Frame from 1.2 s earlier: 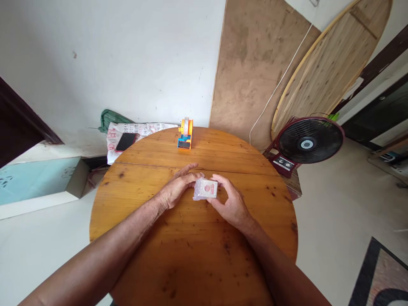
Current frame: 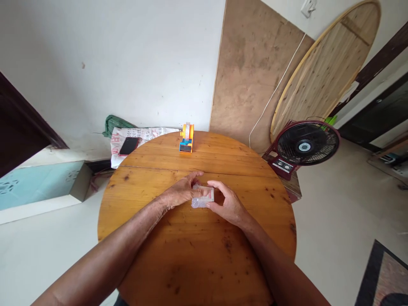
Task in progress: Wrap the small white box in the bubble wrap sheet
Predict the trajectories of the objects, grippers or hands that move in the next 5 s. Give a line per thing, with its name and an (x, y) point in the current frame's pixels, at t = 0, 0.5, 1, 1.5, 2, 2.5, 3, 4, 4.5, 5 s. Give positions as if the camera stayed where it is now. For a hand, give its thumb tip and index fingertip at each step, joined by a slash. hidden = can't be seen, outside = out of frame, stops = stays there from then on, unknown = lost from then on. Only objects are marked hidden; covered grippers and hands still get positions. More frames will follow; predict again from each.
left hand: (208, 189)/(204, 174) (207, 185)/(204, 178) (209, 188)/(207, 183) (201, 180)/(200, 182) (208, 193)/(208, 191) (206, 192)/(206, 182) (206, 187)/(203, 189) (204, 186)/(200, 189) (205, 196)/(203, 193) (205, 192)/(203, 191)

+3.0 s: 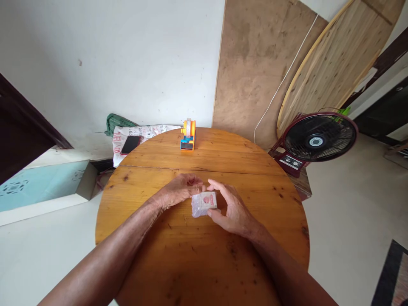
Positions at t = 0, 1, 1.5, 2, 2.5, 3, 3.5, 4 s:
left hand: (208, 188)/(205, 189) (205, 186)/(202, 189) (206, 198)/(205, 194) (207, 193)/(205, 191) (205, 191)/(204, 188) (206, 196)/(205, 194) (204, 197)/(202, 197) (201, 188)/(198, 191)
right hand: (214, 209)/(209, 181) (210, 212)/(206, 186) (207, 211)/(206, 186) (212, 209)/(209, 188) (220, 200)/(217, 186) (210, 215)/(206, 188) (207, 213)/(204, 190) (208, 205)/(208, 202)

